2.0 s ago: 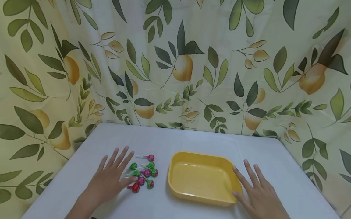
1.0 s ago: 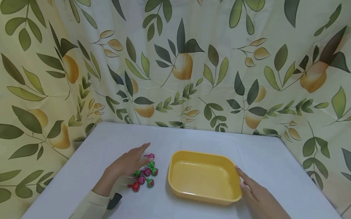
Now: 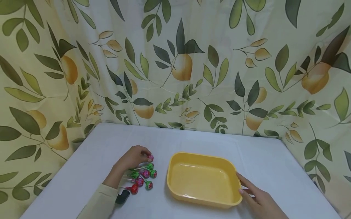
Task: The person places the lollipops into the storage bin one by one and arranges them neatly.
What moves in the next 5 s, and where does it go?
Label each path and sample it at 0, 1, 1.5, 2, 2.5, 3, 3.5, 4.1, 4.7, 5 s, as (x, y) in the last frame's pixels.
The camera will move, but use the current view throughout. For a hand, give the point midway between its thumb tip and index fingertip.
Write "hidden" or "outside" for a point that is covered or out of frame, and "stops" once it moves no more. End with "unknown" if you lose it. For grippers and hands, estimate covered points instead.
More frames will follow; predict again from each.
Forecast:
pink lollipop: (150, 158) (150, 158) (152, 153) (158, 153) (168, 158) (180, 161) (194, 162) (206, 165) (212, 168) (212, 167)
left hand: (158, 158) (159, 158) (161, 155) (167, 154) (177, 159) (189, 163) (204, 165) (215, 167) (220, 170) (220, 168)

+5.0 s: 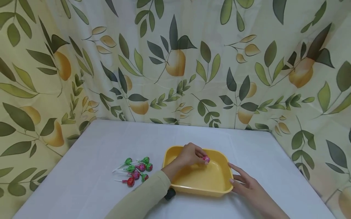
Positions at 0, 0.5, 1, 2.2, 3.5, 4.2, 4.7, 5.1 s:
pink lollipop: (205, 159) (208, 162) (209, 165) (207, 166) stops
left hand: (213, 160) (215, 163) (217, 166) (213, 167) (205, 160) (179, 153) (163, 149) (151, 151)

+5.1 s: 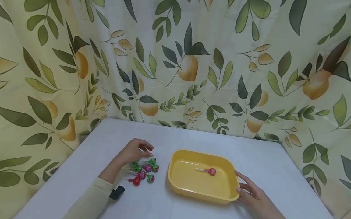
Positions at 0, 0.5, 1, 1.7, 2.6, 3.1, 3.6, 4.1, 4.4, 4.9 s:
green lollipop: (135, 162) (135, 162) (135, 160) (136, 160) (147, 149) (159, 148) (172, 149) (181, 152) (186, 154) (197, 160)
left hand: (159, 153) (150, 156) (143, 159) (142, 160) (154, 151) (166, 149) (179, 150) (187, 153) (194, 155) (204, 162)

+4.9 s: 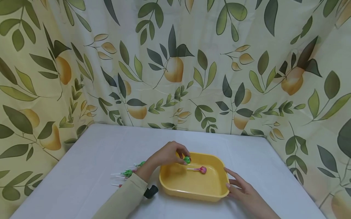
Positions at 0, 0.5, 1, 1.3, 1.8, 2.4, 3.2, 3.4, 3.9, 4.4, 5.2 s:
green lollipop: (187, 159) (198, 164) (202, 168) (202, 172) (202, 173) (201, 173) stops
left hand: (194, 161) (205, 166) (210, 171) (210, 173) (209, 174) (208, 174) (208, 173) (208, 172) (208, 171) (200, 168) (186, 166)

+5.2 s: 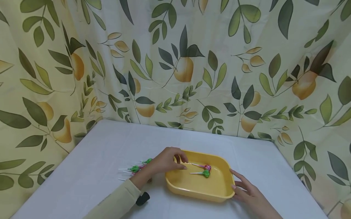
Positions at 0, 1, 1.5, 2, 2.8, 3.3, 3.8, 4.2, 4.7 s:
green lollipop: (149, 161) (149, 161) (149, 161) (149, 161) (150, 160) (150, 159) (151, 156) (157, 154) (168, 151)
left hand: (193, 166) (170, 160) (158, 164) (151, 161) (156, 160) (158, 160) (160, 158) (165, 155) (175, 152)

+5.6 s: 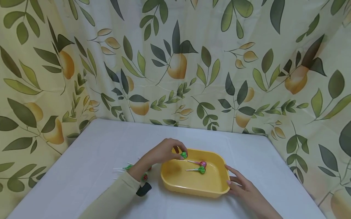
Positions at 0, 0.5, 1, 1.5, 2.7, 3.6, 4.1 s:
green lollipop: (184, 155) (194, 162) (199, 167) (199, 171) (201, 176) stops
left hand: (192, 157) (200, 164) (206, 169) (207, 173) (209, 177) (209, 176) (209, 174)

